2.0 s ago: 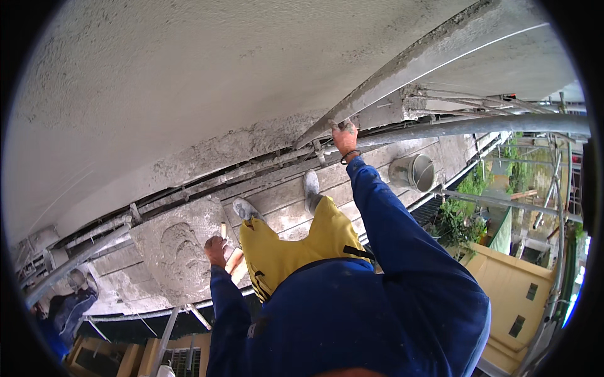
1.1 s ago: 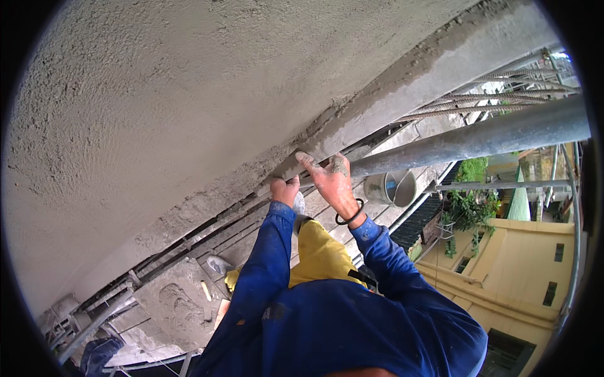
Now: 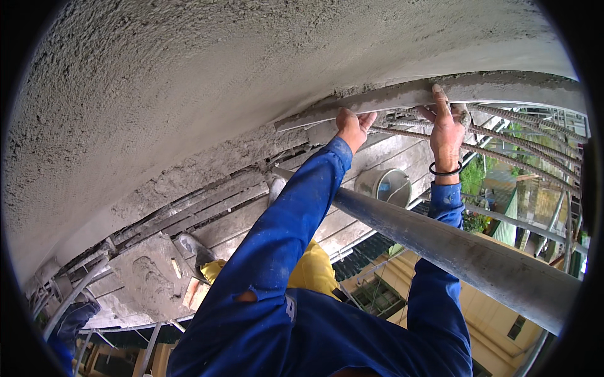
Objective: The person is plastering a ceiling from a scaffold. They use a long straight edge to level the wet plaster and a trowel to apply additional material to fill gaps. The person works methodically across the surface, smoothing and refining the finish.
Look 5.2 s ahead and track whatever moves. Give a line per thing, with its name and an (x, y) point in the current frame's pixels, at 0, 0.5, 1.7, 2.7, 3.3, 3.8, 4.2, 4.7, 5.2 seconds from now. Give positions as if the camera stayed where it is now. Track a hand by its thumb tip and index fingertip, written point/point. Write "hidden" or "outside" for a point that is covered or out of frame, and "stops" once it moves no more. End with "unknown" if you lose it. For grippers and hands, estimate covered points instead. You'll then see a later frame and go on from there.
long aluminium straight edge: (415, 93) (421, 76) (450, 60) (424, 66) (430, 96) (346, 103) (319, 103) (294, 115) (316, 102)
left hand: (346, 109)/(361, 105) (361, 96)/(369, 90) (370, 92)/(376, 85) (348, 96)/(354, 89) (317, 117)/(341, 118) (230, 144)/(244, 141) (207, 142)/(215, 140) (185, 158)/(191, 156) (202, 147)/(210, 146)
right hand: (436, 94)/(435, 90) (426, 73)/(426, 74) (437, 61)/(441, 76) (409, 66)/(416, 76) (422, 95)/(421, 101) (359, 98)/(356, 98) (333, 94)/(328, 95) (300, 113)/(291, 120) (339, 91)/(334, 91)

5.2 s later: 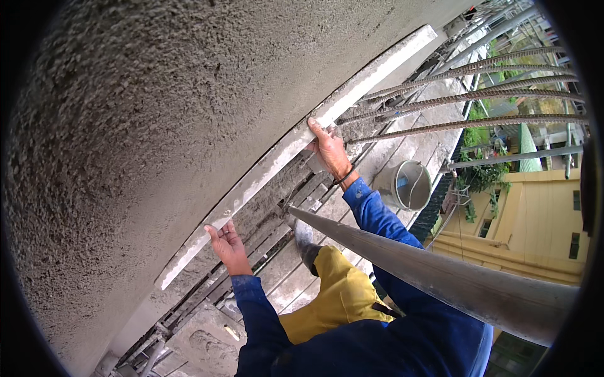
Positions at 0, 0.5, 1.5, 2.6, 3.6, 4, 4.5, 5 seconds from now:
long aluminium straight edge: (293, 143) (284, 152) (281, 148) (330, 148) (362, 68) (386, 48) (372, 5) (364, 54)
left hand: (205, 229)/(213, 224) (196, 238)/(202, 233) (203, 227)/(210, 221) (245, 231)/(254, 221) (228, 358)/(235, 359) (230, 337)/(234, 339) (228, 318)/(233, 322) (215, 345)/(222, 346)
right hand: (309, 122)/(306, 123) (293, 142)/(291, 144) (300, 131)/(296, 136) (279, 237)/(295, 211) (318, 105)/(330, 104) (332, 118)/(340, 108) (310, 114)/(322, 104) (315, 121)/(324, 116)

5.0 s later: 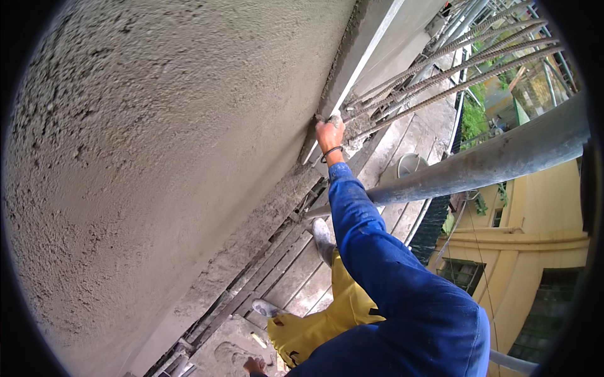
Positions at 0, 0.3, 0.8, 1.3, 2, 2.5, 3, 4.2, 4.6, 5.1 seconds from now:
long aluminium straight edge: (351, 61) (334, 57) (338, 85) (336, 93) (280, 54) (330, 99) hidden (223, 109) (192, 257) (166, 343)
left hand: (244, 349)/(251, 350) (262, 239)/(258, 229) (385, 48)/(385, 43) (372, 55)/(365, 59) (300, 119)/(295, 115) (363, 69)/(361, 66) (373, 62)/(371, 59) (240, 192)/(236, 176) (159, 302)/(160, 296) outside
right hand: (321, 119)/(327, 115) (320, 116)/(328, 112) (321, 114)/(327, 109) (320, 117)/(326, 111) (288, 151)/(296, 137) (313, 122)/(322, 115) (324, 113)/(327, 111) (252, 186)/(260, 180) (210, 240)/(216, 229) (197, 299)/(199, 286)

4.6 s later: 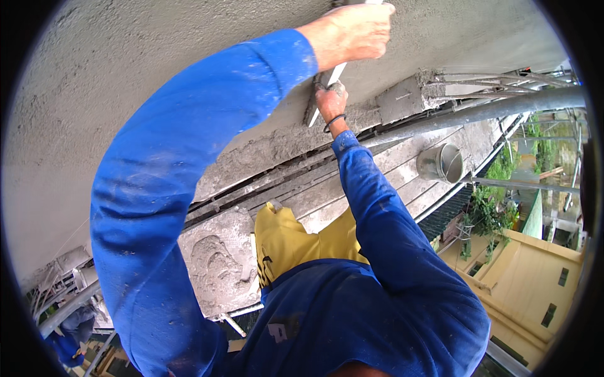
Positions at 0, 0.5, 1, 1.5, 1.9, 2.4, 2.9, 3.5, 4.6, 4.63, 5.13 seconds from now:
long aluminium straight edge: (332, 72) (338, 88) (382, 67) (415, 68) (523, 216) (509, 152) (502, 132) (491, 127) (464, 138) (462, 138) (451, 153)
left hand: (363, 45)/(362, 44) (377, 6)/(379, 4) (326, 149)/(322, 125) (266, 241)/(261, 236) (271, 257)/(266, 253) (266, 194)/(259, 196) (285, 228)/(275, 231) (286, 262)/(281, 260) (284, 278)/(280, 274) (283, 269)/(280, 267) (323, 283)/(318, 283)
right hand: (316, 90)/(326, 85) (320, 103)/(332, 92) (347, 115)/(355, 106) (367, 134)/(371, 125) (456, 198)/(455, 201) (462, 185)/(465, 185) (462, 171)/(464, 168) (455, 155)/(457, 154) (453, 119)/(456, 118) (455, 123)/(457, 120) (372, 201)/(373, 199)

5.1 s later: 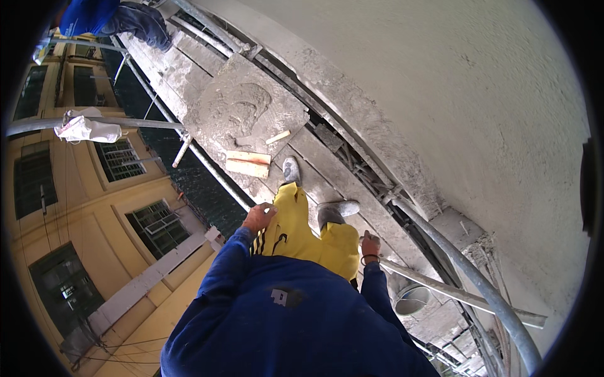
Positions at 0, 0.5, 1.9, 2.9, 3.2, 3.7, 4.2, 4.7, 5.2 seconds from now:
long aluminium straight edge: (439, 287) (382, 250) hidden hidden hidden hidden hidden hidden hidden
steel trowel with wooden handle: (264, 141) (264, 141) (263, 140) (237, 145) (220, 148) (246, 125) (262, 127) (246, 124) (262, 101)
rectangular wooden plastering float: (248, 163) (248, 163) (245, 164) (242, 179) (242, 179) (241, 178) (240, 178) (234, 155) (269, 80)
left hand: (277, 212)/(273, 208) (252, 197)/(251, 200) (245, 167)/(244, 170) (241, 181)/(246, 183) (241, 181)/(246, 183) (240, 181)/(245, 183) (236, 182)/(243, 183) (235, 159)/(235, 155) (260, 88)/(268, 80)
right hand: (365, 233)/(367, 234) (339, 163)/(343, 163) (273, 144)/(277, 139) (249, 141)/(251, 142) (223, 151)/(225, 150) (261, 117)/(262, 122) (269, 135)/(272, 133) (253, 126)/(260, 127) (282, 114)/(280, 102)

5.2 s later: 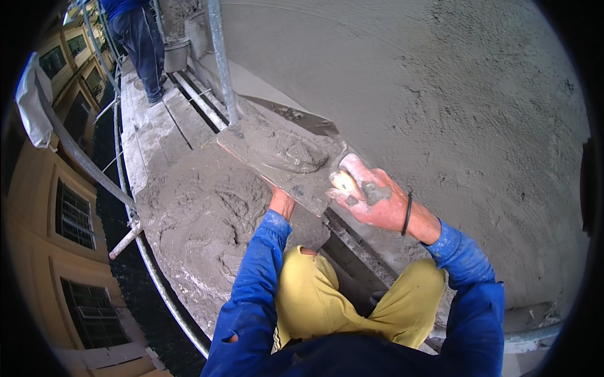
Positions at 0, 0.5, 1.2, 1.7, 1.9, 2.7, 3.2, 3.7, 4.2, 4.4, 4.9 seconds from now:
steel trowel with wooden handle: (326, 137) (399, 177) (389, 176) (416, 114) (399, 139) (415, 121) (442, 118) (388, 168) (386, 167) (367, 170) (381, 129)
rectangular wooden plastering float: (281, 158) hidden hidden hidden hidden hidden hidden hidden hidden hidden (353, 173)
right hand: (339, 197)/(338, 170) (426, 221)/(424, 201) (419, 234)/(414, 201) (406, 154)/(412, 143) (402, 175)/(407, 175) (423, 166)/(427, 156) (445, 152)/(450, 144) (397, 219)/(394, 200) (402, 212)/(406, 195) (375, 185)/(377, 203) (398, 177)/(404, 166)

